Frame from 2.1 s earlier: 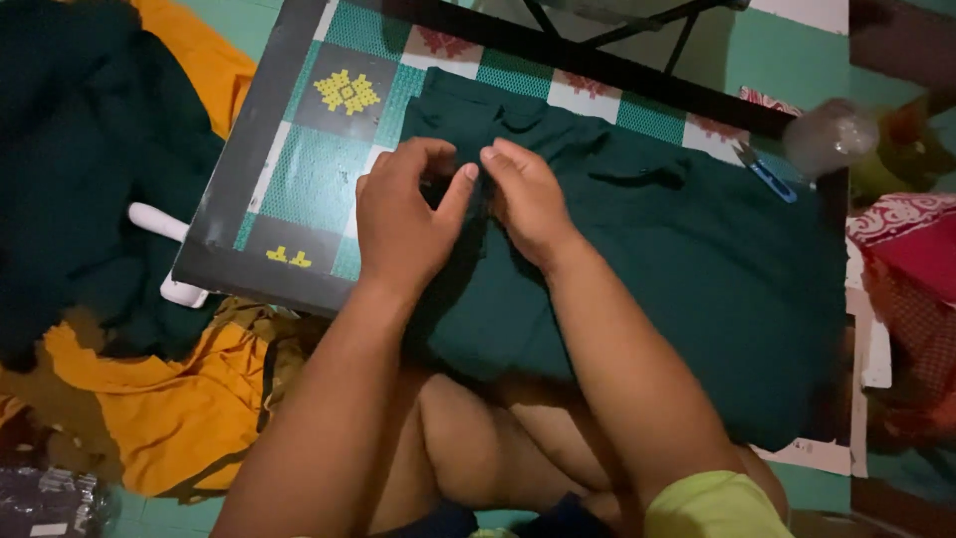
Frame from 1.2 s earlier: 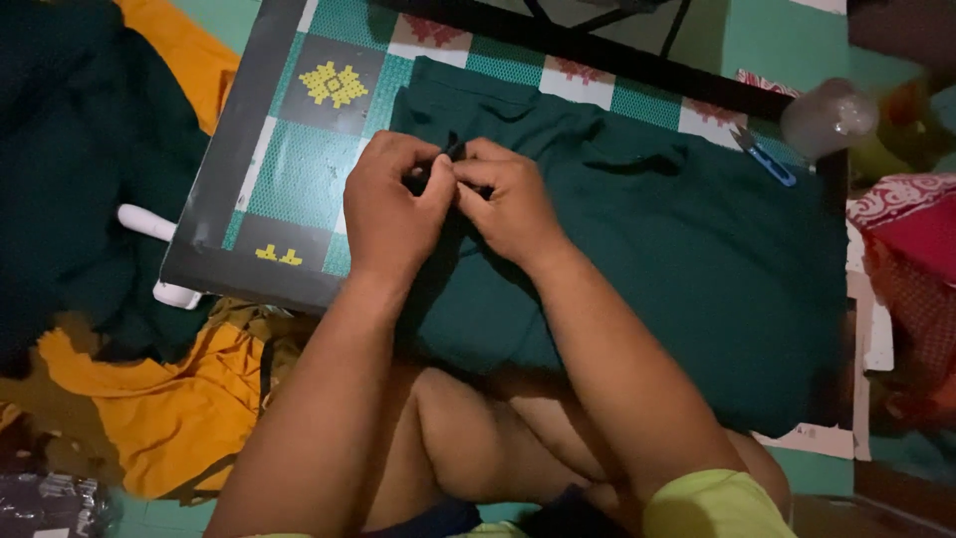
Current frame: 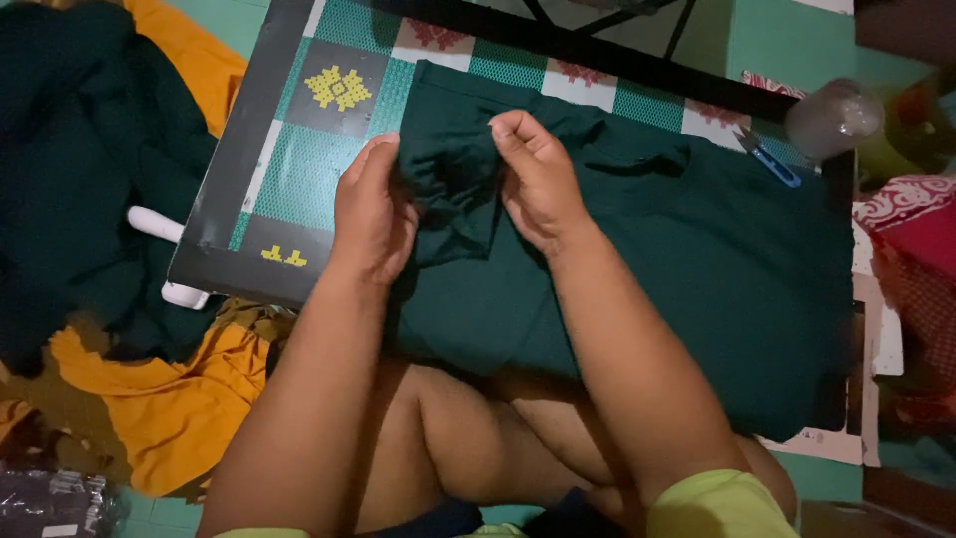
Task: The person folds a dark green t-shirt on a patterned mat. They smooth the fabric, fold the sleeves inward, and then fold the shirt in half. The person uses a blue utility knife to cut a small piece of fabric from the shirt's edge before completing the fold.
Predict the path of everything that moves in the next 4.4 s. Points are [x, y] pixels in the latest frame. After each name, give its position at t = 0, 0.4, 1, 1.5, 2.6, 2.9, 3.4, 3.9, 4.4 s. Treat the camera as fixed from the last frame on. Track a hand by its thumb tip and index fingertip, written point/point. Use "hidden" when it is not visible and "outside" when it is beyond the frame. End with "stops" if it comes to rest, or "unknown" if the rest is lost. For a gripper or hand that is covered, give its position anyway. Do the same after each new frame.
left hand: [397, 139]/[403, 148] [402, 141]/[411, 157] [394, 133]/[408, 160] [373, 130]/[386, 128] [441, 178]/[439, 197] [453, 188]/[454, 198] [396, 180]/[404, 172] [377, 166]/[386, 174] [406, 175]/[409, 186]
right hand: [496, 128]/[492, 132] [498, 129]/[489, 125] [503, 130]/[492, 117] [504, 130]/[490, 106] [491, 138]/[488, 112] [467, 152]/[471, 150] [495, 142]/[488, 137] [489, 144]/[480, 138] [502, 152]/[477, 127]

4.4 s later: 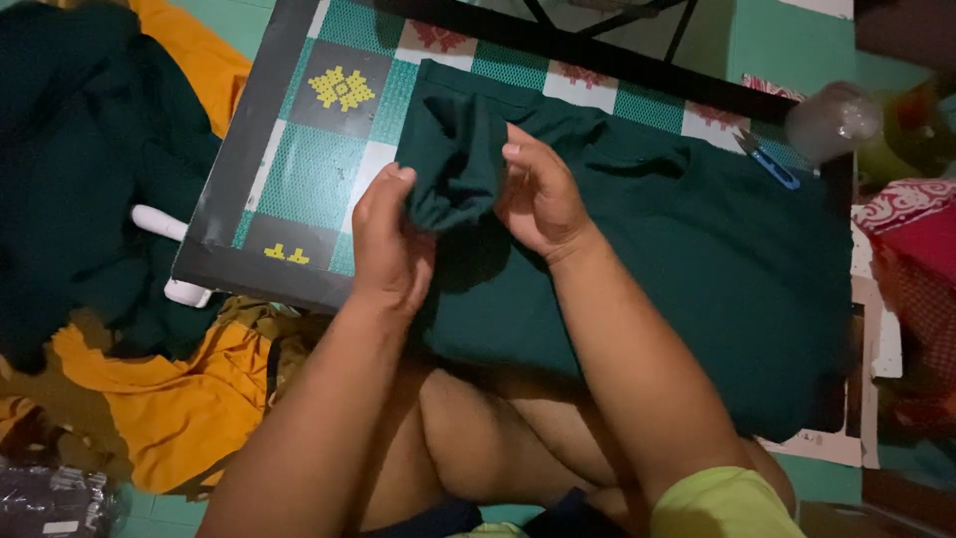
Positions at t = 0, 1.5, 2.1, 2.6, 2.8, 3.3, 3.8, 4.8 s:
dark green t-shirt: [624, 254] [647, 263] [623, 267] [614, 282] [612, 273] [575, 260] [570, 252] [559, 250]
left hand: [408, 177]/[412, 189] [420, 183]/[430, 182] [301, 201]/[299, 179] [256, 163]/[214, 142] [340, 182]/[284, 158] [227, 80]/[199, 44] [503, 131]/[487, 91] [446, 139]/[407, 90]
right hand: [503, 155]/[479, 131] [538, 139]/[529, 154] [473, 151]/[467, 136] [459, 156]/[444, 156] [440, 194]/[427, 177] [663, 199]/[677, 151] [694, 189]/[695, 176] [633, 220]/[662, 160]

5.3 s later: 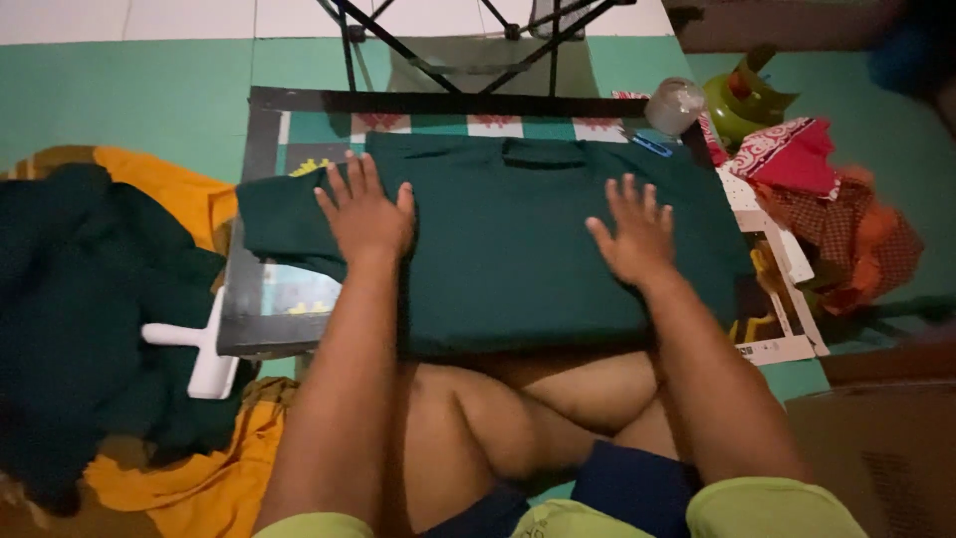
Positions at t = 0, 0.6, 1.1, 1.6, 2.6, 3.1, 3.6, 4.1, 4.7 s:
left hand: [407, 188]/[367, 162] [409, 191]/[370, 166] [410, 193]/[371, 168] [413, 193]/[380, 169] [459, 183]/[447, 129] [602, 147]/[579, 136] [576, 167]/[577, 162] [576, 167]/[577, 164] [579, 162]/[582, 149]
right hand: [591, 221]/[610, 184] [603, 217]/[625, 188] [605, 218]/[626, 190] [604, 218]/[626, 187] [603, 179]/[610, 154] [602, 164]/[602, 148] [600, 161]/[599, 147] [612, 148]/[606, 149] [618, 139]/[617, 124]

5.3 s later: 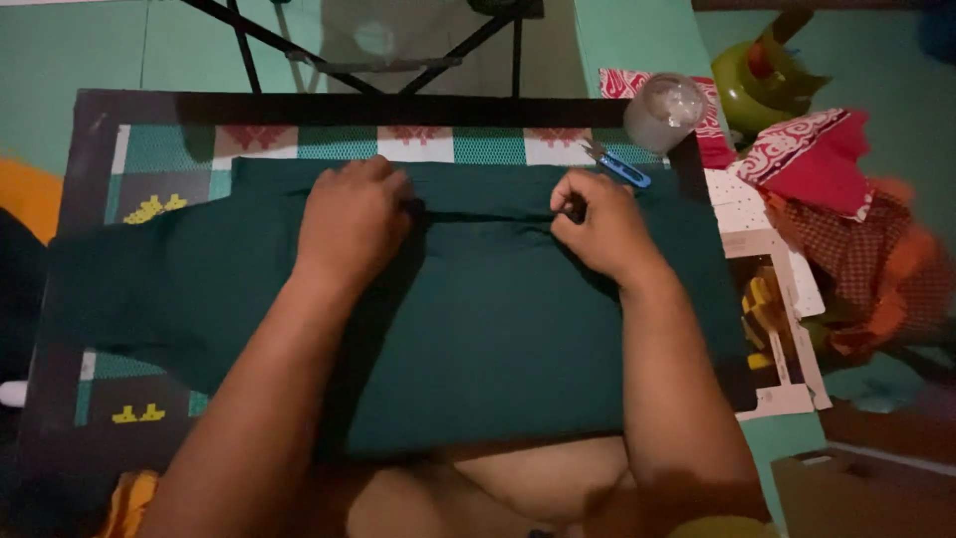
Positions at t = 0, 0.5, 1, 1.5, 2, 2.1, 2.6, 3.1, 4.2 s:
left hand: [401, 217]/[402, 197] [391, 238]/[388, 234] [394, 240]/[391, 229] [377, 308]/[366, 316] [423, 231]/[401, 230] [429, 198]/[431, 164] [417, 171]/[419, 169] [397, 153]/[402, 129] [383, 171]/[364, 152]
right hand: [556, 220]/[555, 211] [561, 225]/[556, 218] [559, 223]/[551, 218] [548, 267]/[556, 294] [511, 265]/[524, 257] [471, 208]/[456, 186] [459, 158]/[447, 151] [448, 179]/[446, 156] [577, 143]/[583, 122]

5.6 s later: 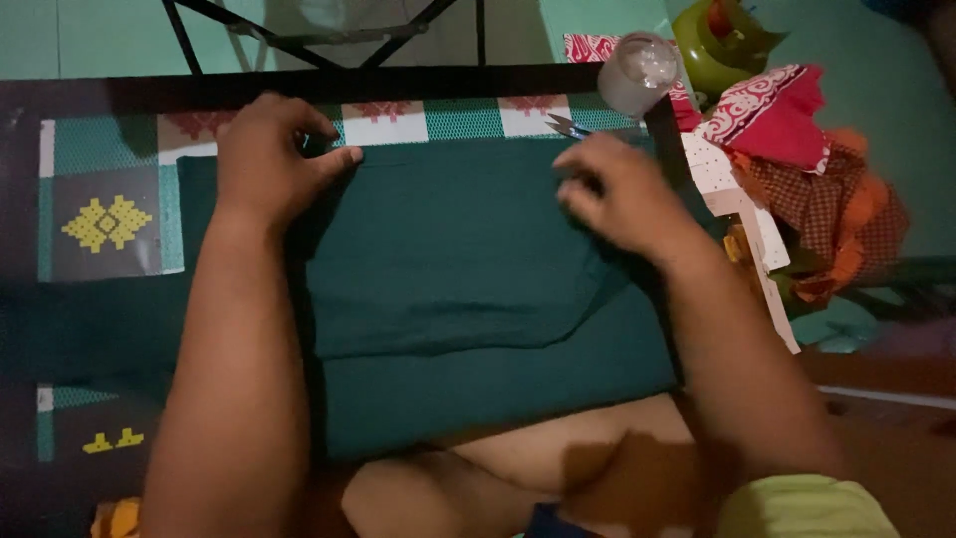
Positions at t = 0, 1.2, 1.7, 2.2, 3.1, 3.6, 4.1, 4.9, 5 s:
dark green t-shirt: [426, 291] [445, 291] [432, 294] [442, 294] [413, 336] [411, 351] [386, 339] stops
blue thread snips: [577, 130] [577, 130] [593, 116] stops
left hand: [356, 155]/[330, 132] [349, 154]/[326, 127] [339, 157]/[326, 134] [283, 177]/[288, 142] [186, 332]/[165, 301] [207, 316]/[203, 293] [160, 281]/[164, 274] [148, 296]/[145, 261] [150, 296]/[147, 261]
right hand: [564, 195]/[554, 170] [624, 204]/[630, 215] [623, 158]/[628, 150] [643, 165]/[643, 143] [695, 266]/[685, 228] [292, 316]/[278, 282] [253, 246]/[256, 251] [250, 228]/[244, 242] [250, 232]/[243, 239]

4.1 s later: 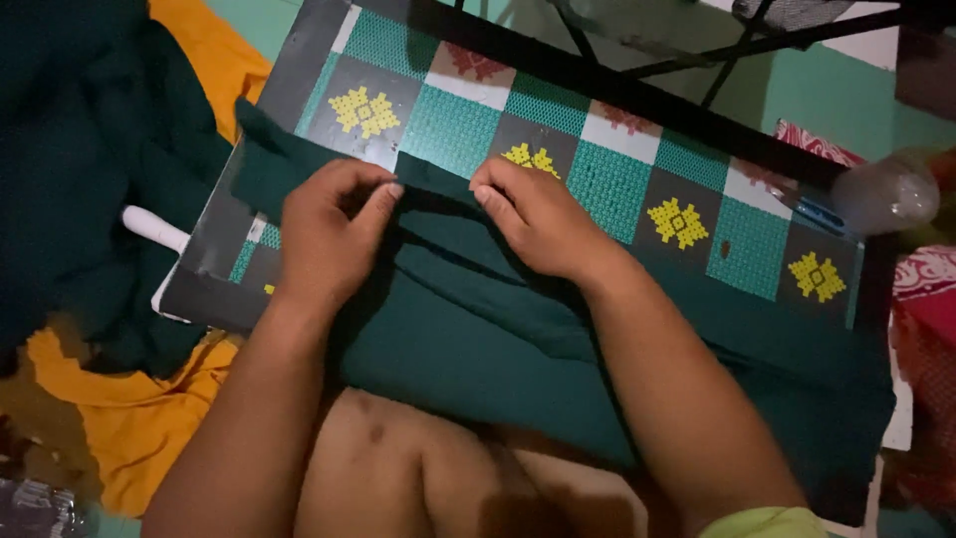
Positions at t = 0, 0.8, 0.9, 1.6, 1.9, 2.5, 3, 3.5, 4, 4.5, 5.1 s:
dark green t-shirt: [545, 329] [541, 329] [541, 329] [541, 332] [561, 346] [587, 351] [585, 352] [619, 362] [624, 361] [626, 365] [635, 371]
left hand: [395, 184]/[398, 179] [388, 193]/[392, 162] [387, 194]/[391, 163] [378, 213]/[398, 215] [405, 231]/[401, 224] [626, 262]/[621, 265] [619, 251]/[615, 256] [623, 246]/[616, 256] [624, 241]/[617, 247] [616, 237]/[612, 238] [618, 239]/[614, 237]
right hand: [477, 190]/[470, 195] [482, 174]/[465, 183] [480, 178]/[466, 180] [653, 261]/[641, 247] [683, 295]/[669, 284] [682, 284]/[666, 294] [764, 329]/[760, 314] [865, 329]/[846, 309] [875, 325]/[862, 301] [900, 324]/[895, 316] [818, 409]/[837, 377]

